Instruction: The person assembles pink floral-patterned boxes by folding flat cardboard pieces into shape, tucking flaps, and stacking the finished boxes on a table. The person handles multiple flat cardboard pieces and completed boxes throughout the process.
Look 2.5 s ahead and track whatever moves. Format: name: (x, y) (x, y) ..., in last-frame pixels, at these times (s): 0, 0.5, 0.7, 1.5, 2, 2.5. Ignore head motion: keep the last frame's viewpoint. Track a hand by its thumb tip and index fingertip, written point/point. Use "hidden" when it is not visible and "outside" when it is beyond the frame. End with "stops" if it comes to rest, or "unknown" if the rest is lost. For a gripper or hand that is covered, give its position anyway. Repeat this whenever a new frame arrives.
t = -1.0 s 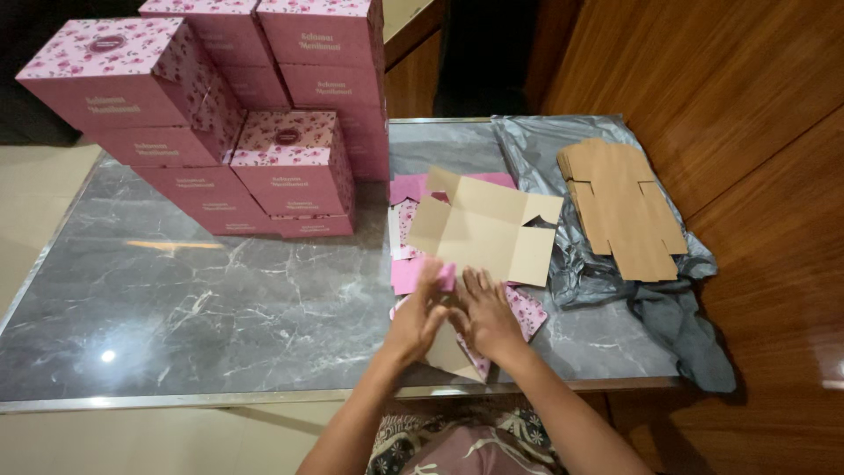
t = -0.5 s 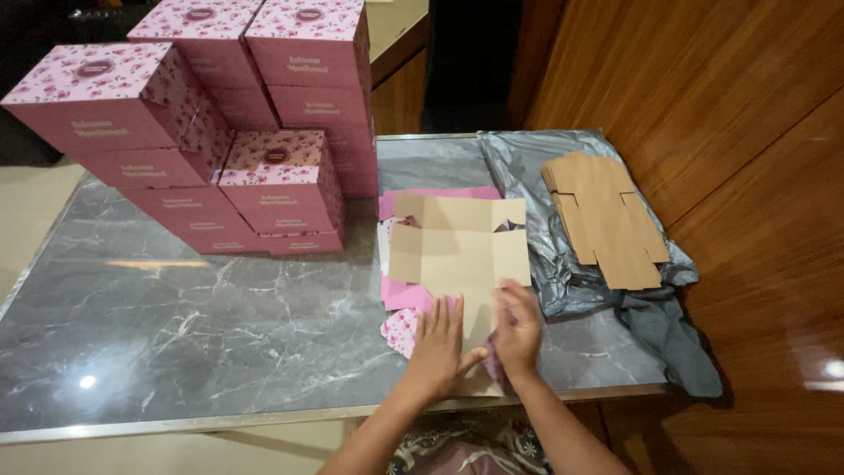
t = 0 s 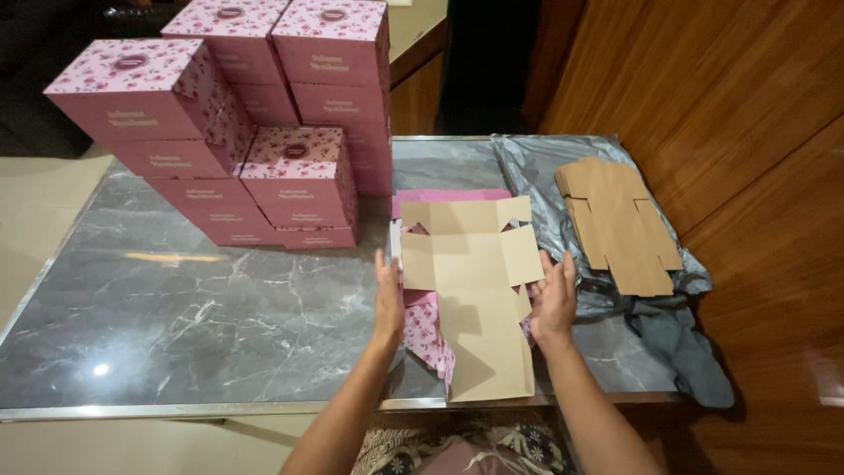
pink floral cardboard box blank with tan inside: (475, 290) (474, 294) (473, 290) (471, 290) (474, 291) (490, 331)
left hand: (384, 268)/(379, 248) (452, 274)/(457, 255) (449, 267)/(449, 240) (441, 266)/(432, 224) (417, 254)/(419, 222) (431, 207)/(420, 192)
right hand: (561, 267)/(565, 251) (493, 261)/(488, 250) (495, 259)/(500, 248) (469, 261)/(474, 237) (556, 248)/(550, 235) (517, 409)/(545, 325)

